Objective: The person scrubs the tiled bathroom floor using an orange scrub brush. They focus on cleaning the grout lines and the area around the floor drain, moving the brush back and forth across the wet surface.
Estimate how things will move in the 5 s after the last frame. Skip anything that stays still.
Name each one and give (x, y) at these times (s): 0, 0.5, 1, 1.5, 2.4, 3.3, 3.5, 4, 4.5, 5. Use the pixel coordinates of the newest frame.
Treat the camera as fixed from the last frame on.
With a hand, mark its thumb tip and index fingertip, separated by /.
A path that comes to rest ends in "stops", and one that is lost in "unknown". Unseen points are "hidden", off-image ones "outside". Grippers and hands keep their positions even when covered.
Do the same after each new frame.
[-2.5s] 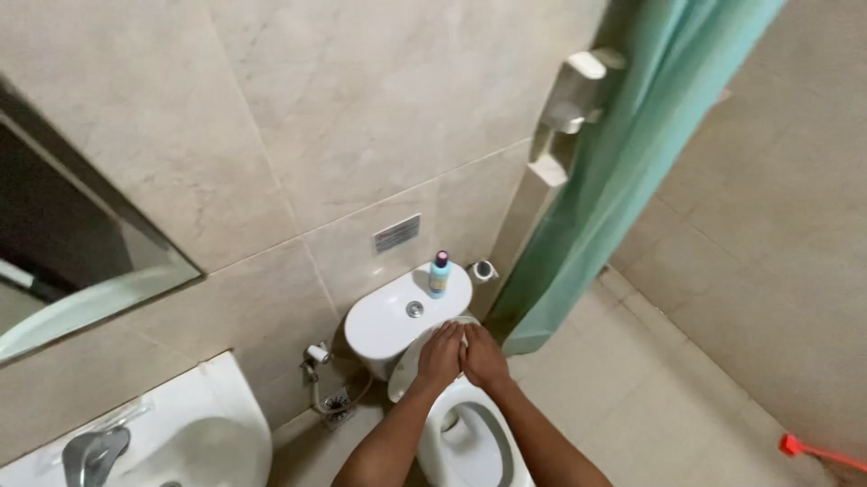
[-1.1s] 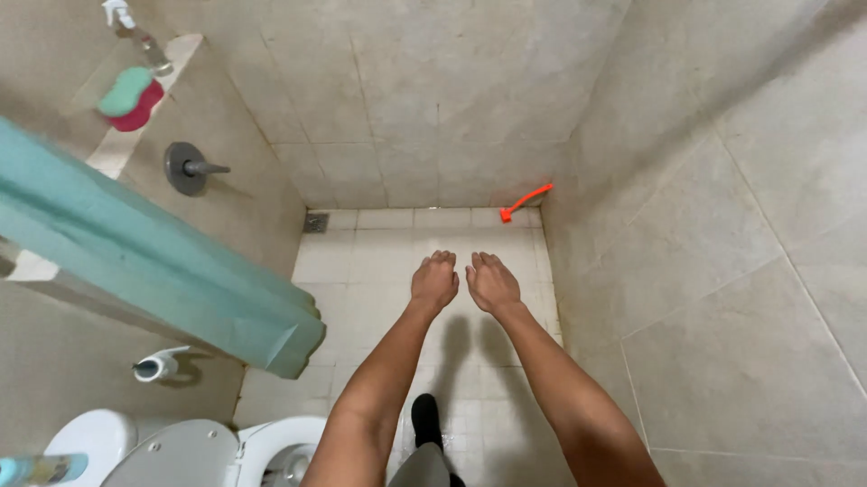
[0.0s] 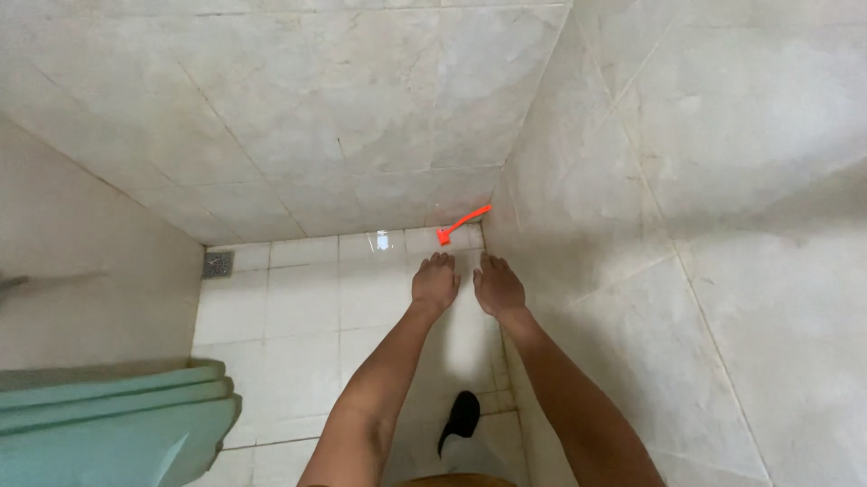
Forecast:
orange scrub brush: (463, 221) (463, 221) (463, 221) (463, 221) (456, 197) (435, 232) (435, 239) (414, 269) (334, 306) (233, 341)
left hand: (456, 275)/(451, 263) (462, 257)/(452, 236) (462, 250)/(453, 228) (464, 241)/(454, 223) (472, 235)/(472, 227) (447, 275)/(450, 271) (446, 276)/(448, 273) (431, 291)/(434, 289) (393, 307)/(398, 302) (313, 324)/(317, 315)
right hand: (475, 270)/(485, 252) (480, 250)/(492, 234) (475, 253)/(489, 235) (465, 238)/(478, 220) (482, 228)/(483, 216) (466, 261)/(465, 254) (462, 270)/(463, 263) (449, 289)/(452, 283) (404, 311)/(410, 301) (331, 335)/(326, 314)

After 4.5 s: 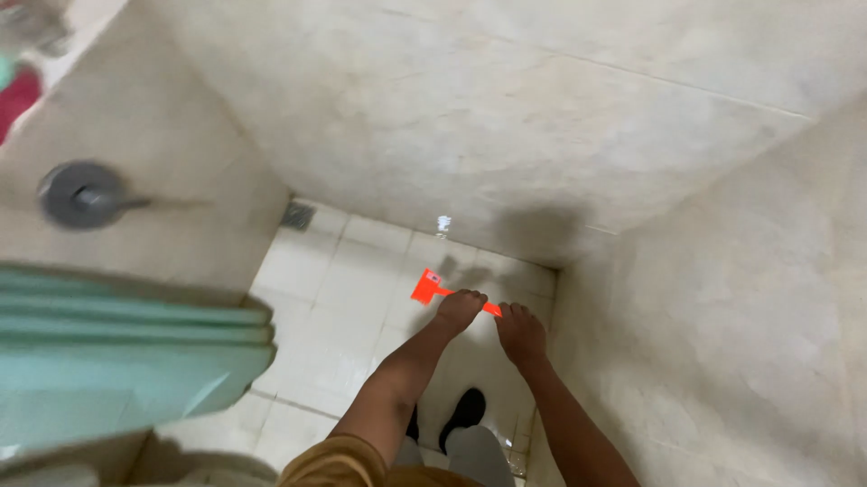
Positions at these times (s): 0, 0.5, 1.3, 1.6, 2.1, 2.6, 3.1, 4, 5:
orange scrub brush: (466, 299) (391, 288) (336, 276) (315, 261) (302, 239) (313, 227) (320, 236) (314, 220) (322, 238)
left hand: (473, 307)/(478, 304) (401, 297)/(405, 290) (356, 290)/(349, 267) (337, 278)/(331, 260) (322, 262)/(320, 246) (325, 247)/(325, 232) (331, 252)/(329, 240) (328, 234)/(324, 225) (335, 253)/(332, 241)
right hand: (495, 317)/(502, 310) (421, 315)/(421, 294) (365, 299)/(365, 280) (338, 282)/(342, 265) (318, 260)/(323, 248) (326, 248)/(332, 240) (329, 251)/(332, 248) (323, 236)/(328, 229) (329, 252)/(332, 245)

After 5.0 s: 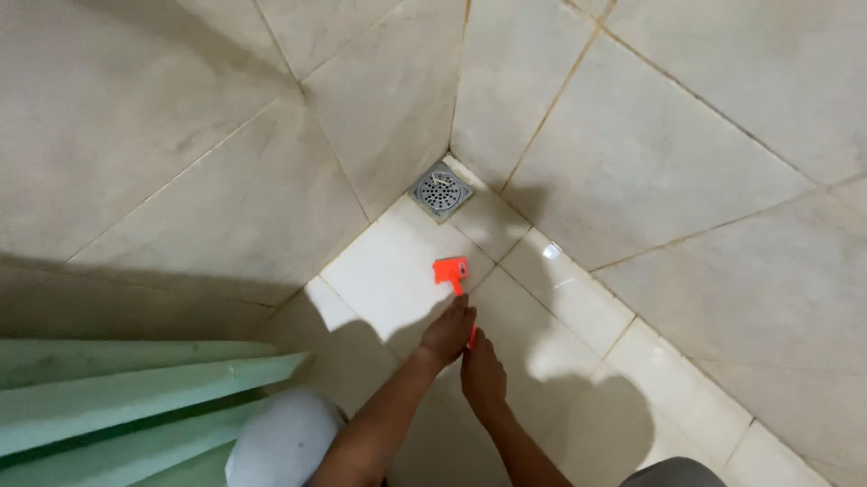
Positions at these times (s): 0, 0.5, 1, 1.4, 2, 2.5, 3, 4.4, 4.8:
orange scrub brush: (463, 304) (454, 252) (454, 266) (449, 268) (441, 233) (446, 244) (435, 257) (428, 270) (446, 267)
left hand: (467, 322)/(470, 301) (458, 276)/(461, 256) (459, 287)/(460, 274) (454, 287)/(455, 267) (449, 254)/(448, 232) (451, 263)/(453, 239) (441, 277)/(443, 251) (435, 296)/(434, 268) (456, 288)/(454, 262)
right hand: (467, 342)/(474, 328) (459, 294)/(466, 282) (459, 307)/(467, 294) (455, 307)/(464, 287) (449, 274)/(459, 251) (452, 288)/(462, 261) (444, 292)/(453, 269) (443, 317)/(448, 287) (460, 311)/(467, 283)

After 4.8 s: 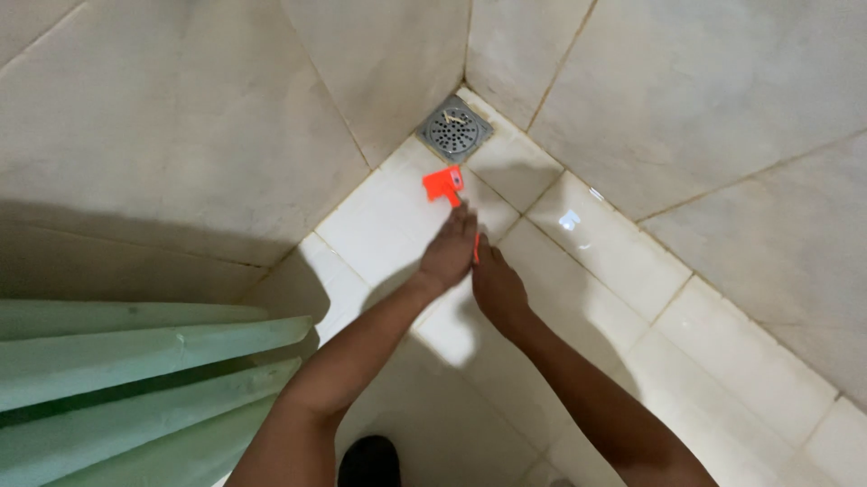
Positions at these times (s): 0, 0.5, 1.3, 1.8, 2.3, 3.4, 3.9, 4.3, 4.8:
orange scrub brush: (462, 216) (489, 224) (520, 209) (509, 219) (471, 209) (484, 204) (480, 201) (452, 205) (477, 203)
left hand: (472, 241)/(471, 212) (500, 254)/(498, 225) (529, 236)/(528, 206) (520, 245)/(517, 224) (476, 250)/(477, 207) (494, 234)/(495, 206) (491, 231)/(491, 205) (465, 234)/(462, 206) (491, 232)/(490, 207)
right hand: (476, 263)/(484, 234) (504, 279)/(512, 247) (529, 262)/(539, 232) (522, 273)/(532, 241) (489, 255)/(492, 233) (503, 252)/(509, 221) (502, 249)/(508, 219) (474, 254)/(480, 226) (499, 253)/(503, 224)

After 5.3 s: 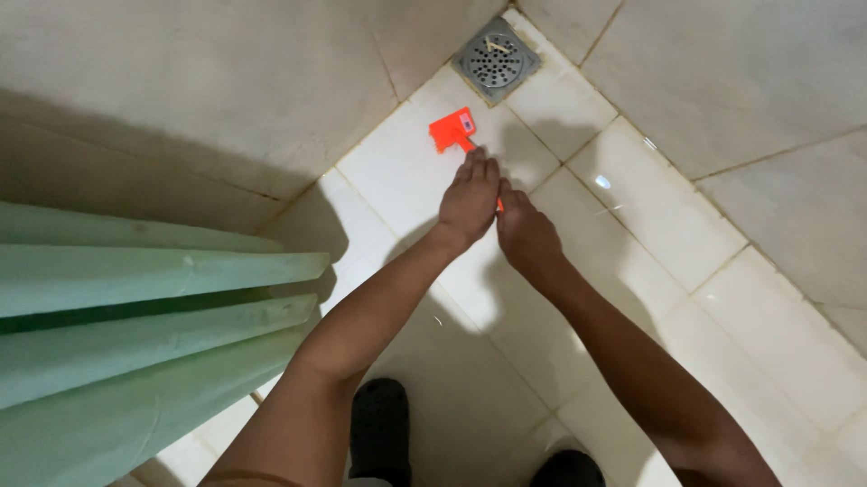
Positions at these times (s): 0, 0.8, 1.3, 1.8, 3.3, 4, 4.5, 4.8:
orange scrub brush: (478, 161) (474, 162) (441, 162) (457, 156) (469, 153) (488, 154) (463, 155) (510, 164)
left hand: (488, 200)/(489, 162) (490, 192)/(484, 160) (456, 192)/(448, 159) (476, 182)/(468, 156) (486, 183)/(482, 156) (503, 186)/(501, 158) (474, 185)/(471, 153) (527, 193)/(522, 166)
right hand: (499, 214)/(505, 183) (502, 214)/(506, 183) (469, 209)/(471, 180) (484, 205)/(486, 176) (494, 205)/(501, 173) (512, 207)/(517, 177) (484, 207)/(490, 178) (535, 221)/(540, 190)

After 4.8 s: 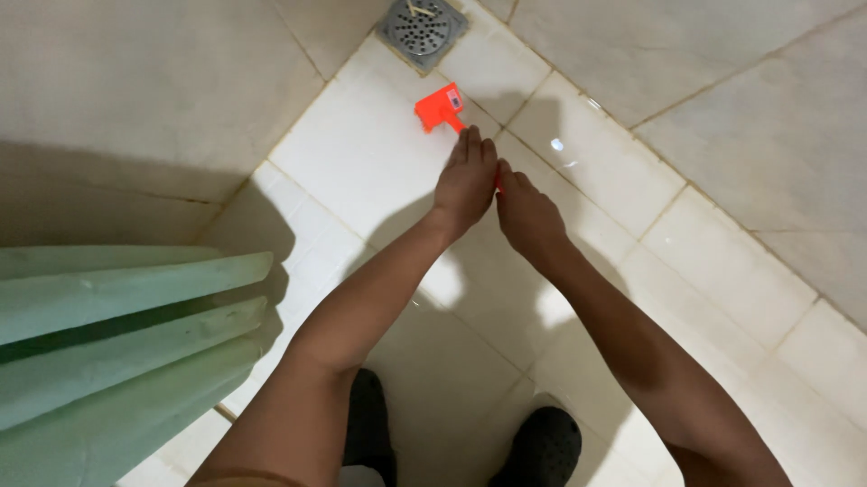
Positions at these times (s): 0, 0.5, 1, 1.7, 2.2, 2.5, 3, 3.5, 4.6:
orange scrub brush: (470, 139) (443, 139) (466, 145) (495, 150) (488, 150) (511, 156) (502, 151) (493, 148) (517, 158)
left hand: (491, 167)/(483, 141) (458, 169)/(453, 137) (483, 172)/(477, 145) (508, 182)/(508, 145) (501, 180)/(498, 151) (528, 186)/(524, 154) (516, 184)/(514, 155) (510, 184)/(507, 154) (529, 193)/(525, 161)
right hand: (500, 196)/(503, 163) (475, 195)/(475, 159) (501, 198)/(501, 161) (528, 203)/(530, 166) (521, 204)/(522, 168) (543, 214)/(546, 176) (532, 211)/(536, 174) (522, 207)/(524, 171) (543, 224)/(549, 185)

